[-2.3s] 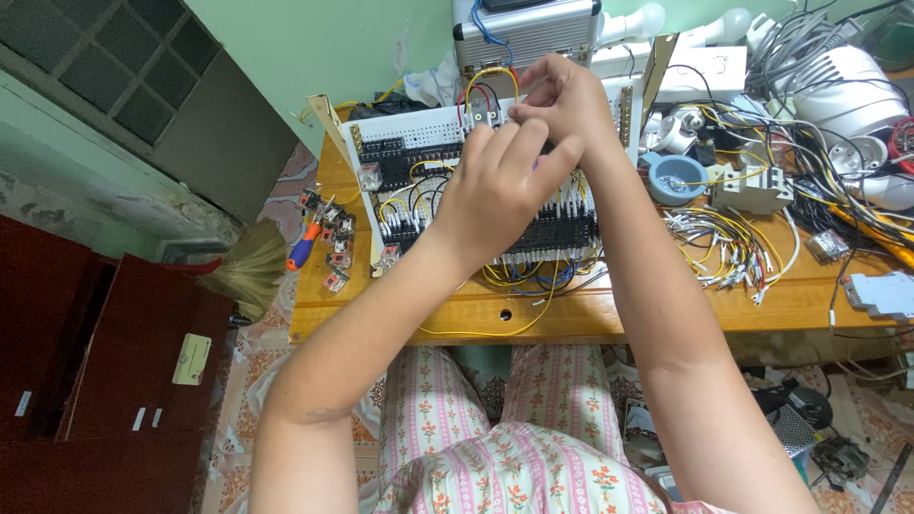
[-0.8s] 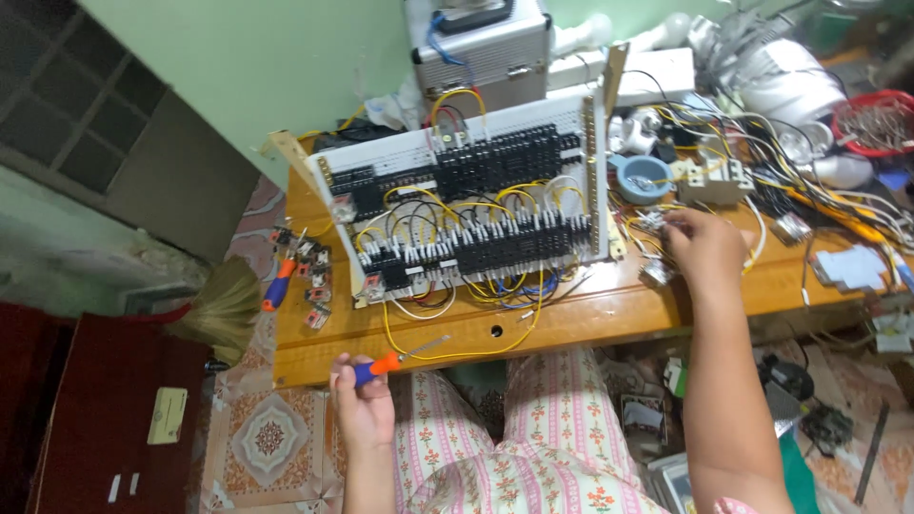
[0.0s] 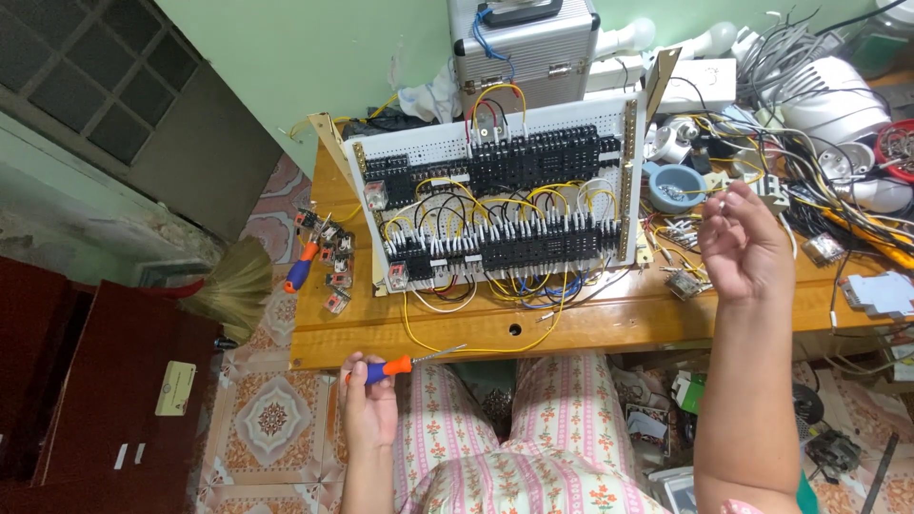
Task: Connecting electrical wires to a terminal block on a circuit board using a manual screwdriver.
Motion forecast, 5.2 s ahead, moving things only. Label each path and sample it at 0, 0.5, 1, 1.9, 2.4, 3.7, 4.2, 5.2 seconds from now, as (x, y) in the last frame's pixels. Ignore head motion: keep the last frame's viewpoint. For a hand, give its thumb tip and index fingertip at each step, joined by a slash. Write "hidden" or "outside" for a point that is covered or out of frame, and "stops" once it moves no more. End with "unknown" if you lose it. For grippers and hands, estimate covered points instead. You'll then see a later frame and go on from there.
orange and blue screwdriver: (394, 367) (411, 360) (434, 206) (485, 180) (487, 186) stops
short white wire: (731, 197) (608, 147) (534, 82) (524, 75) (519, 69) (502, 74) (519, 81) (515, 88)
left hand: (360, 365)/(359, 357) (375, 361)/(380, 348) (432, 231)/(414, 200) (525, 191)/(498, 175) (503, 199)/(484, 165) (487, 204)/(472, 152) (490, 205)/(473, 153) (509, 201)/(477, 159)
right hand: (723, 201)/(737, 189) (582, 176)/(595, 162) (484, 140)/(488, 127) (478, 134)/(492, 121) (478, 131)/(488, 121) (475, 134)/(481, 123) (475, 138)/(485, 130) (474, 142)/(484, 132)

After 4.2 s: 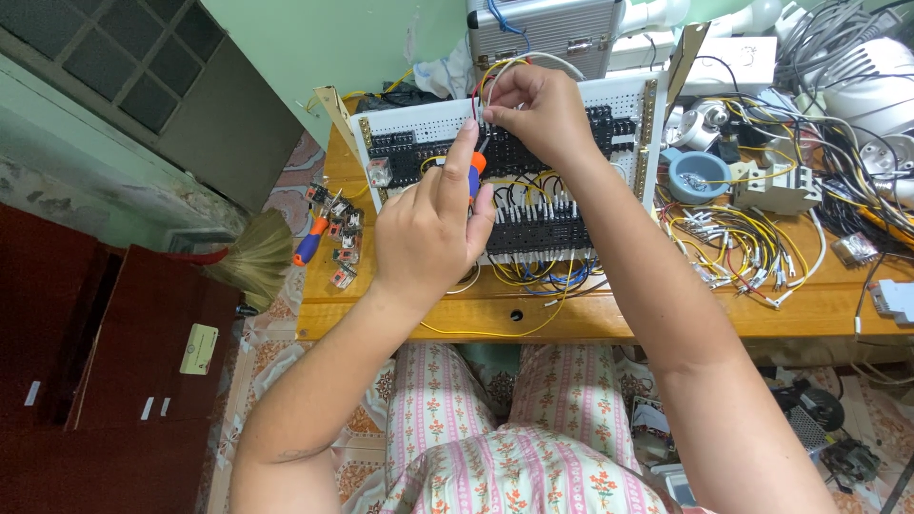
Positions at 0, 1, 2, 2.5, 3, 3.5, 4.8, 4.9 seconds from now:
short white wire: (531, 54) (527, 61) (523, 58) (520, 55) (518, 53) (518, 53) (532, 74) (533, 80)
left hand: (488, 183)/(470, 128) (507, 179)/(475, 135) (481, 193)/(511, 138) (527, 171)/(487, 121) (488, 162)/(496, 116) (479, 190)/(509, 170) (504, 176)/(512, 158) (515, 173)/(520, 151)
right hand: (483, 114)/(494, 106) (481, 118)/(492, 108) (484, 116)/(490, 108) (495, 120)/(489, 108) (500, 113)/(490, 110) (496, 124)/(489, 109) (573, 87)/(558, 77) (577, 99)/(564, 90)

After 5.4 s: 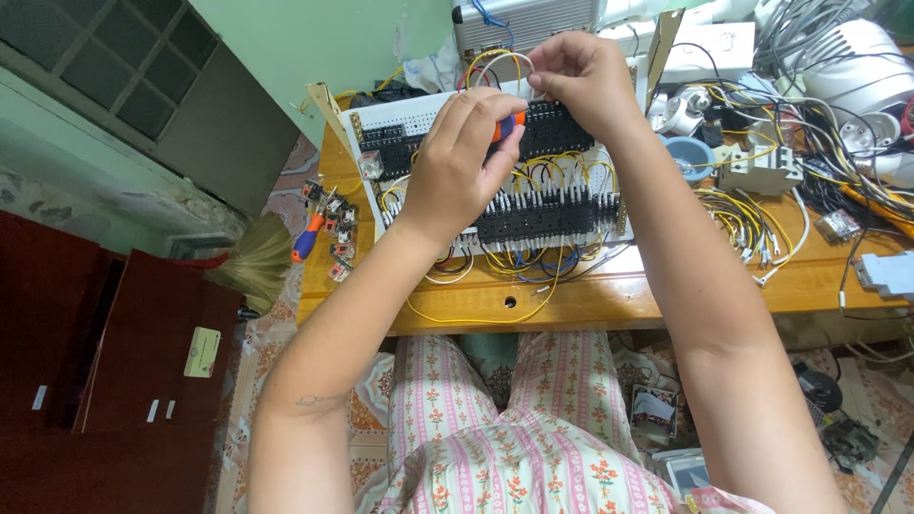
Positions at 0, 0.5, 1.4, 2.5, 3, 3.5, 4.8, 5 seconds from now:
orange and blue screwdriver: (507, 126) (513, 127) (522, 128) (536, 118) (533, 119) (525, 119) (468, 208) (459, 221)
left hand: (517, 129)/(521, 105) (562, 158)/(523, 125) (532, 144)/(516, 80) (544, 122)/(541, 83) (528, 147)/(569, 93) (576, 129)/(553, 66) (523, 167)/(538, 143) (423, 216)/(421, 208)
right hand: (527, 78)/(530, 64) (521, 85)/(525, 63) (517, 82)/(519, 70) (530, 92)/(526, 82) (534, 98)/(527, 86) (528, 86)/(530, 83) (515, 93)/(528, 79) (517, 89)/(528, 74)

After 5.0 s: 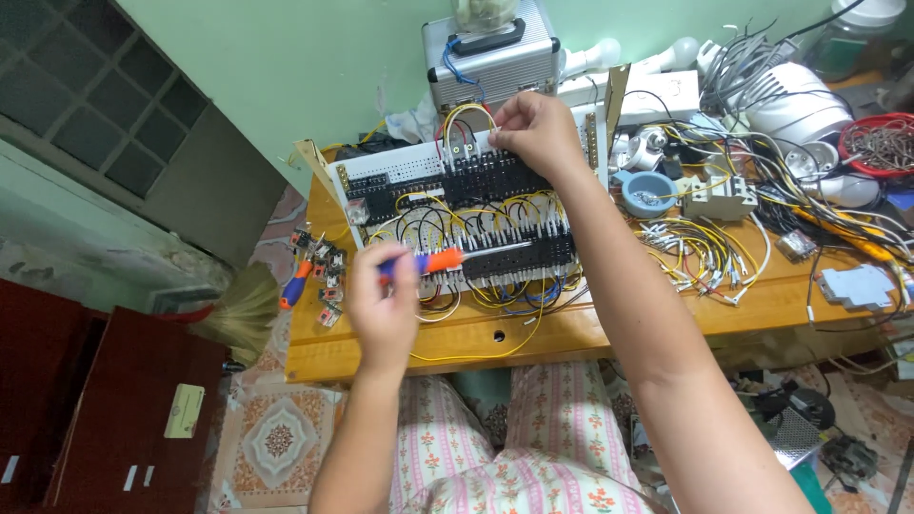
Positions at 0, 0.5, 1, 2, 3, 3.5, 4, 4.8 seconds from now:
orange and blue screwdriver: (440, 261) (402, 426) (430, 429) (423, 436) (484, 437) (495, 435) (489, 422) (469, 419)
short black wire: hidden hidden hidden hidden hidden hidden (723, 188) (520, 397)
left hand: (405, 258)/(404, 251) (400, 442)/(409, 419) (429, 443)/(434, 422) (435, 451)/(433, 433) (504, 439)/(510, 434) (516, 440)/(521, 433) (510, 427)/(516, 426) (505, 424)/(517, 425)
right hand: (487, 139)/(497, 125) (546, 144)/(551, 130) (655, 248)/(662, 238) (660, 171)/(664, 174) (661, 249)/(661, 242) (692, 226)/(694, 215) (718, 195)/(717, 189) (541, 381)/(529, 381)

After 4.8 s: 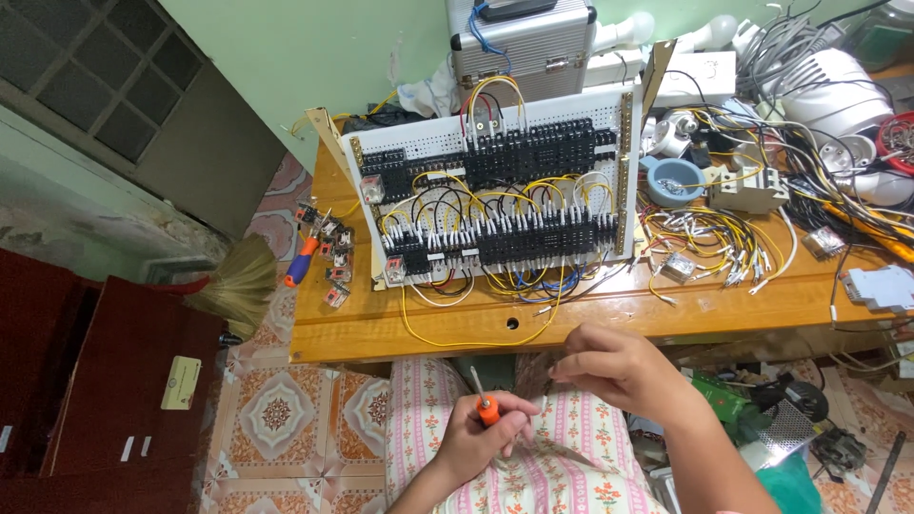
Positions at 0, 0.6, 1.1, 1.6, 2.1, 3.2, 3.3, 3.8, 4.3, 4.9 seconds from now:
orange and blue screwdriver: (487, 408) (504, 406) (499, 414) (489, 408) (497, 406) (414, 334) (415, 295) (450, 197) (460, 192) (459, 187)
short black wire: (546, 391) (533, 395) (591, 420) (575, 376) (565, 378) (544, 90) (545, 88) (558, 71) (556, 83) (544, 84)
left hand: (524, 416)/(535, 416) (533, 413)/(523, 407) (531, 419)/(526, 421) (522, 406)/(515, 408) (515, 407)/(505, 413) (404, 352)/(383, 342) (408, 325)/(384, 317) (454, 223)/(442, 201) (464, 217)/(449, 190) (466, 209)/(454, 184)
right hand: (568, 375)/(556, 375) (551, 395)/(541, 392) (567, 391)/(552, 382) (522, 394)/(517, 395) (516, 400)/(516, 399) (497, 125)/(503, 124) (498, 118)/(501, 116) (502, 118)/(509, 116) (496, 127)/(501, 124) (487, 123)/(495, 123)

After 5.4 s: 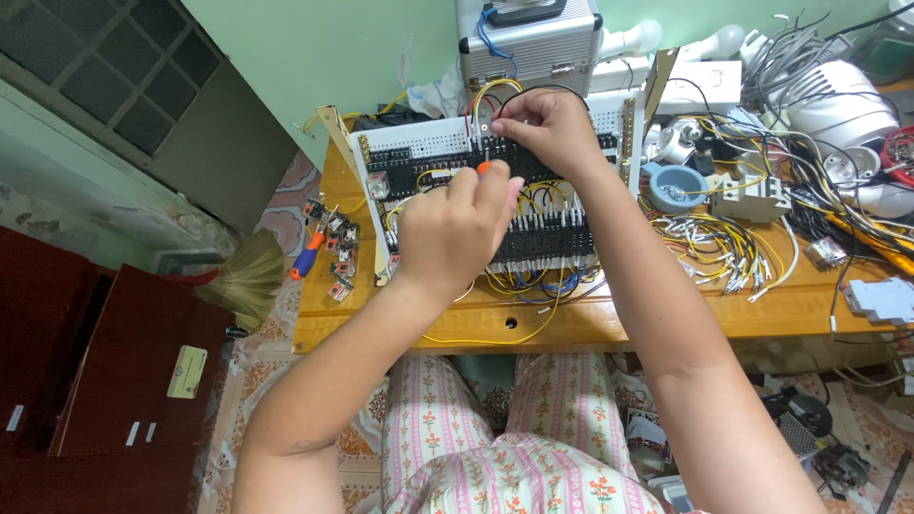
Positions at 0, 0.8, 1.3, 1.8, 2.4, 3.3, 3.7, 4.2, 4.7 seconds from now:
orange and blue screwdriver: (484, 168) (492, 188) (485, 178) (464, 189) (460, 198) (474, 176) (488, 180) (483, 176) (482, 169)
short black wire: (550, 86) (531, 88) (528, 88) (522, 74) (513, 119) (516, 123) (512, 121) (510, 117) (506, 117)
left hand: (519, 185)/(494, 172) (513, 187)/(489, 160) (507, 186)/(481, 150) (467, 206)/(457, 192) (463, 211)/(451, 196) (476, 187)/(472, 172) (514, 202)/(516, 173) (493, 205)/(516, 150) (472, 200)/(522, 145)

